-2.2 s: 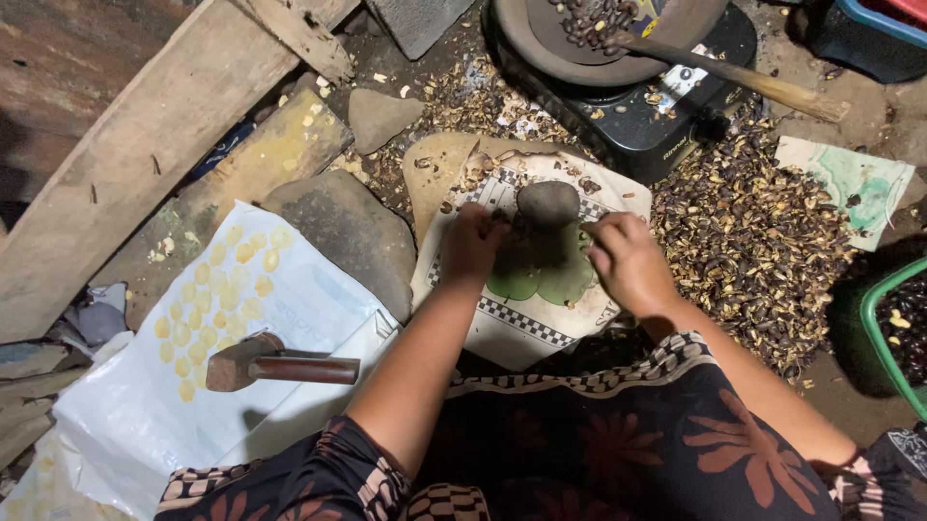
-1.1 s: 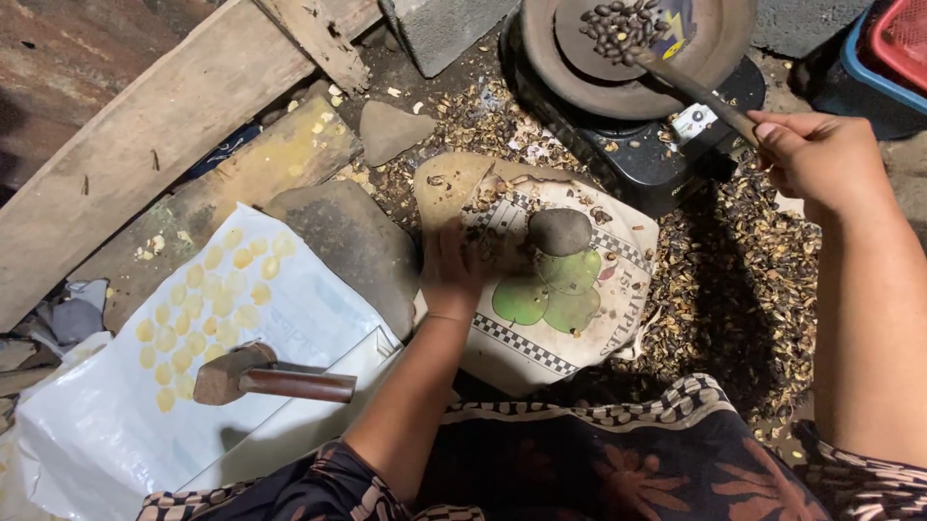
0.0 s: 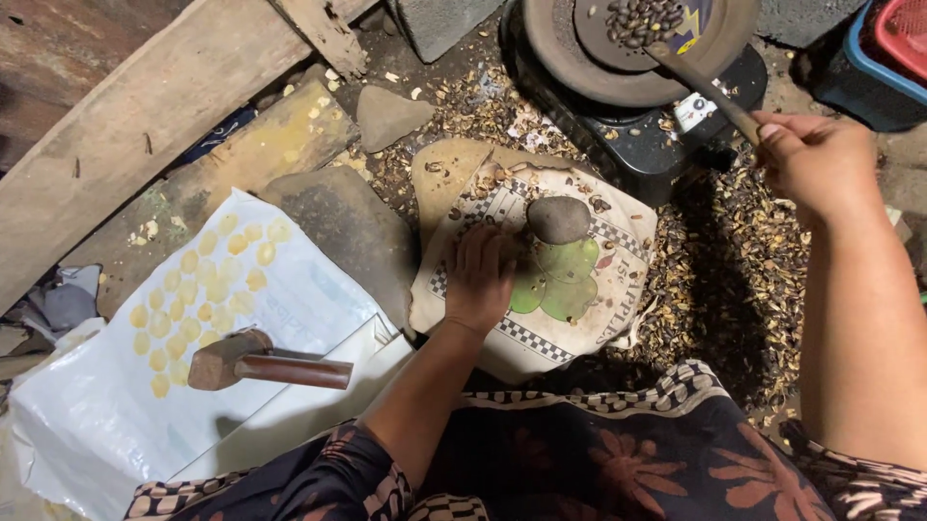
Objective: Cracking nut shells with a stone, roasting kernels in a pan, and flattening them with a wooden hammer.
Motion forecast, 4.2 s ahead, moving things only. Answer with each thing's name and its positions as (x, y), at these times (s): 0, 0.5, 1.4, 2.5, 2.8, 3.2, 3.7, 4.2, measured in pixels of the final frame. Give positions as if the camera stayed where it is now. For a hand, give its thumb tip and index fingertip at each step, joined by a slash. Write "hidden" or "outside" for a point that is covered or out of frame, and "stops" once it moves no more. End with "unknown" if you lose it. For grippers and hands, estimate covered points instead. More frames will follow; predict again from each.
slotted metal ladle with wooden handle: (691, 78) (700, 80) (700, 80) (669, 76) (659, 78) (652, 95) (590, 254) (920, 324)
batch of grey-brown roasted nuts: (643, 22) (649, 29) hidden (618, 22) (610, 24) (594, 36) (519, 225) (520, 254)
left hand: (512, 266)/(501, 237) (511, 267)/(498, 235) (509, 266)/(496, 236) (515, 262)/(500, 238) (512, 257)/(498, 235) (527, 263)/(487, 222) (540, 278)/(474, 214) (535, 269)/(487, 211)
right hand: (767, 127)/(757, 120) (730, 164)/(748, 147) (726, 154)/(739, 145) (721, 142)/(704, 119) (715, 143)/(700, 116) (725, 182)/(706, 152) (683, 343)/(666, 290) (817, 421)/(855, 409)

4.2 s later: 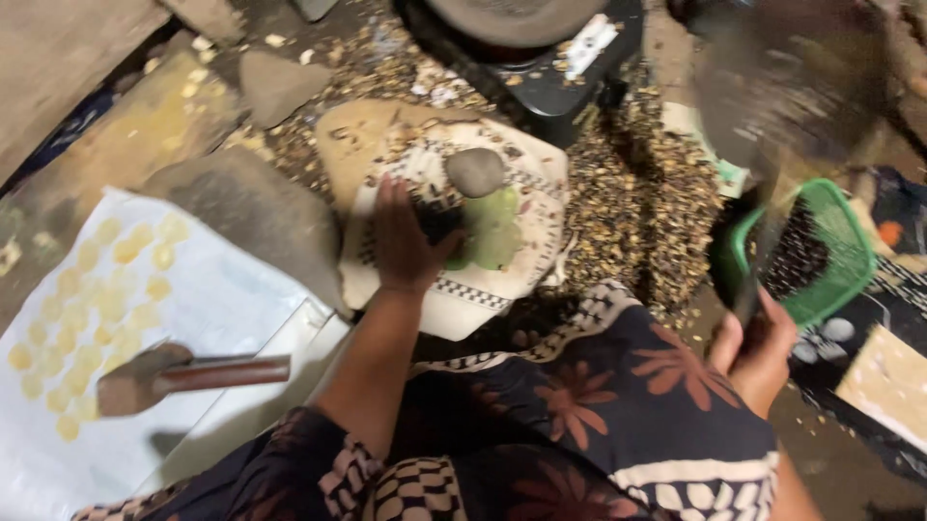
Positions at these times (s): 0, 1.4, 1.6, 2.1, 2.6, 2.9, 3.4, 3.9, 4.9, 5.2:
slotted metal ladle with wooden handle: (772, 210) (789, 309) (793, 311) (819, 296) (719, 101) (603, 11) (550, 16) outside outside outside
scoop of glossy dark raw nuts: hidden (792, 238) (804, 235) (826, 221) (672, 2) outside outside outside stops
left hand: (459, 232)/(401, 180) (460, 231)/(410, 180) (460, 231)/(410, 180) (462, 231)/(408, 181) (466, 230)/(412, 185) (463, 231)/(412, 183) (463, 233)/(413, 183) (463, 233)/(413, 184) (460, 229)/(412, 181) (472, 228)/(456, 199)
right hand: (713, 315)/(739, 298) (786, 380)/(785, 372) (784, 389)/(784, 378) (811, 386)/(807, 371) (765, 207)/(762, 182) (636, 94)/(639, 73) (606, 66)/(598, 60) (664, 37)/(665, 11) (627, 40)/(639, 4) (471, 193)/(454, 146)

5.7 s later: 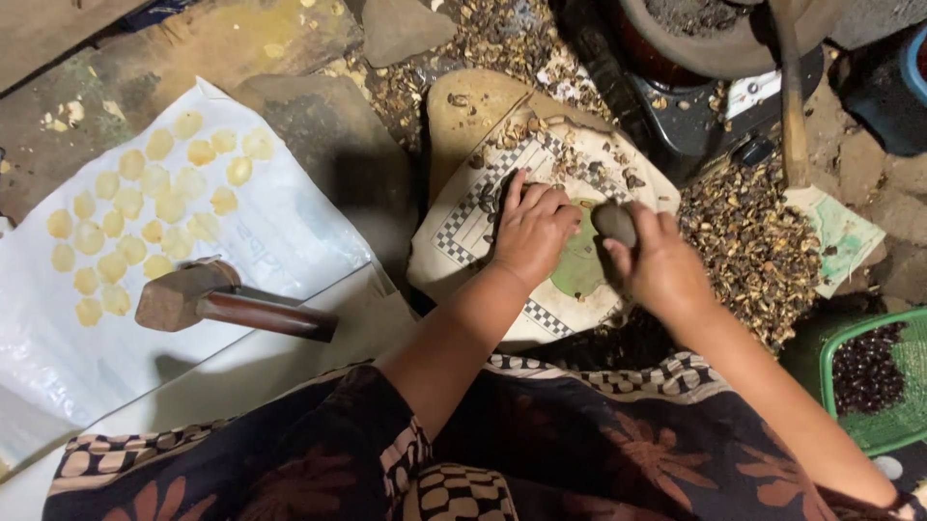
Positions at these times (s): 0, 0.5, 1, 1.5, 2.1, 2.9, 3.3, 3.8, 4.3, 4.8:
round grey pounding stone: (616, 223) (596, 214) (601, 219) (586, 199) (596, 203) (596, 209) (601, 204) (577, 180) (562, 200) (563, 162)
left hand: (576, 227)/(575, 221) (549, 224)/(556, 204) (549, 222)/(550, 199) (541, 219)/(544, 206) (542, 219)/(541, 195) (539, 206)/(540, 194) (550, 212)/(544, 183) (533, 203)/(534, 182) (538, 182)/(531, 175) (534, 197)/(529, 174)
right hand: (610, 242)/(635, 204) (591, 223)/(605, 187) (599, 243)/(611, 198) (579, 214)/(595, 172) (589, 226)/(599, 183) (593, 235)/(604, 195) (593, 222)/(608, 179) (575, 201)/(587, 158) (560, 222)/(566, 180) (564, 180)/(583, 136)

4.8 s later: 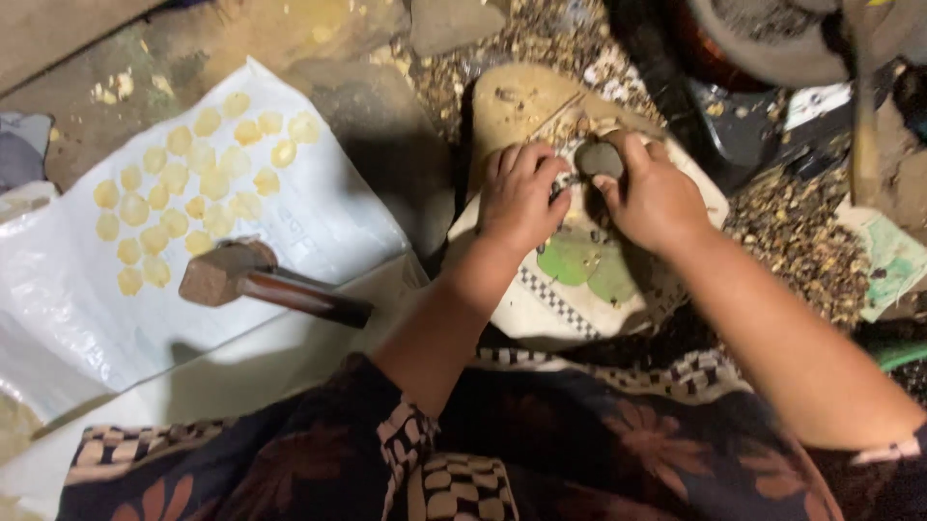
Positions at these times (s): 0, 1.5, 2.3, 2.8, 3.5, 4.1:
round grey pounding stone: (598, 159) (636, 180) (635, 164) (625, 171) (641, 182) (625, 166)
left hand: (568, 192)/(564, 169) (588, 192)/(589, 176) (578, 226)/(558, 159) (576, 233)/(570, 197) (597, 185)/(594, 180) (566, 224)/(566, 214)
right hand: (599, 176)/(620, 133) (629, 201)/(656, 158) (627, 181)/(655, 138) (621, 181)/(648, 151) (632, 203)/(663, 165) (615, 192)/(635, 151)

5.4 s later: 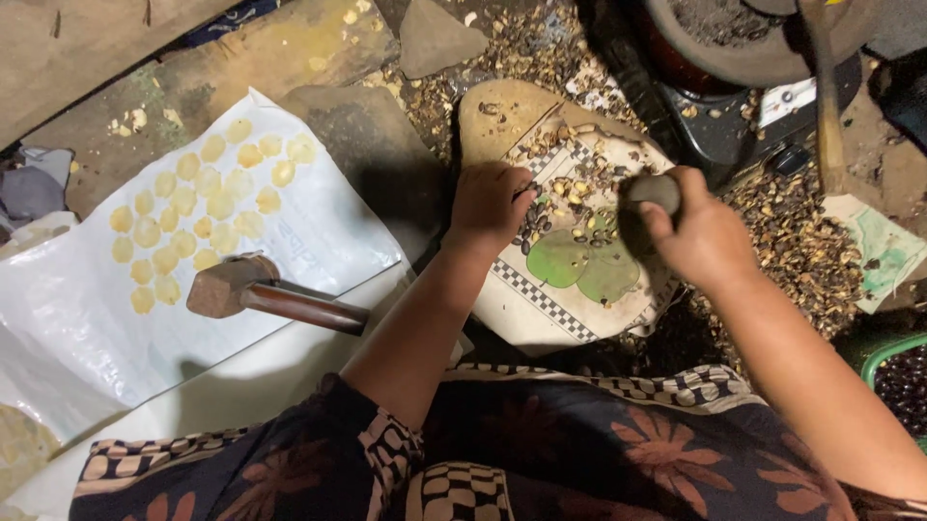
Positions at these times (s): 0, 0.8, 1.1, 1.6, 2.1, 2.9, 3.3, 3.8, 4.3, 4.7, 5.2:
round grey pounding stone: (652, 195) (659, 214) (650, 199) (618, 207) (656, 238) (632, 237) (671, 240) (629, 230) (631, 226) (613, 195) (627, 205)
left hand: (534, 193)/(525, 180) (591, 193)/(610, 180) (553, 174)/(563, 177) (537, 189)/(538, 180) (601, 245)/(618, 236) (576, 229)/(575, 218) (596, 234)/(597, 225) (606, 273)/(582, 205) (599, 270)/(574, 209) (599, 267)/(571, 208) (544, 209)/(543, 177)
right hand: (643, 210)/(671, 174) (652, 231)/(681, 205) (647, 221)/(669, 182) (615, 229)/(603, 192) (648, 252)/(670, 216) (622, 252)/(646, 223) (663, 251)/(689, 227) (629, 243)/(643, 208) (626, 249)/(637, 216) (609, 218)/(618, 173) (625, 226)/(641, 188)

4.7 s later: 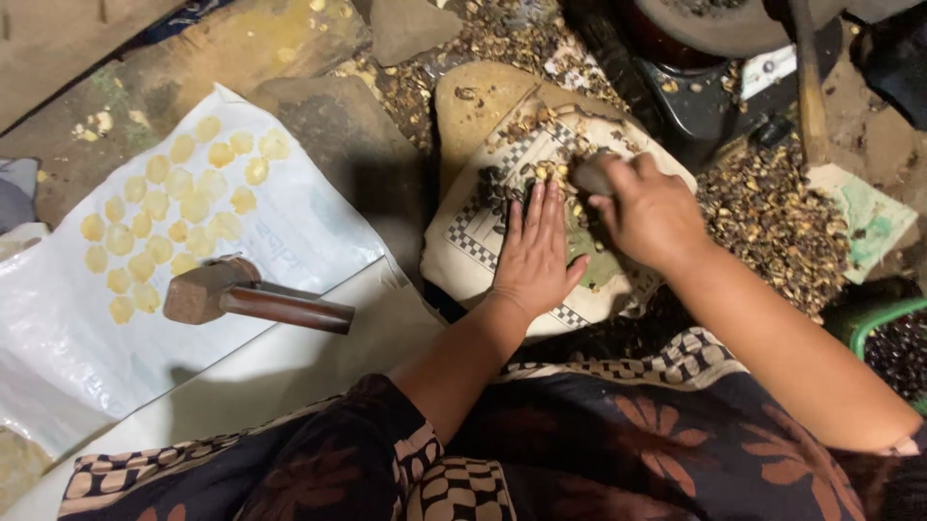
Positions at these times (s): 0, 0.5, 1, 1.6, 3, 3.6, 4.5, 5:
round grey pounding stone: (595, 175) (611, 185) (660, 182) (669, 186) (638, 195) (616, 183) (714, 230) (714, 230)
left hand: (586, 250)/(554, 191) (526, 194)/(523, 161) (550, 174)/(541, 175) (538, 154)/(537, 164) (600, 239)/(580, 182) (591, 240)/(569, 185) (558, 140)/(565, 149) (562, 219)/(572, 208)
right hand: (593, 200)/(600, 152) (609, 206)/(625, 166) (654, 202)/(675, 163) (660, 206)/(684, 171) (623, 221)/(644, 184) (621, 259)/(599, 206) (604, 237)/(610, 242) (618, 217)/(618, 213)

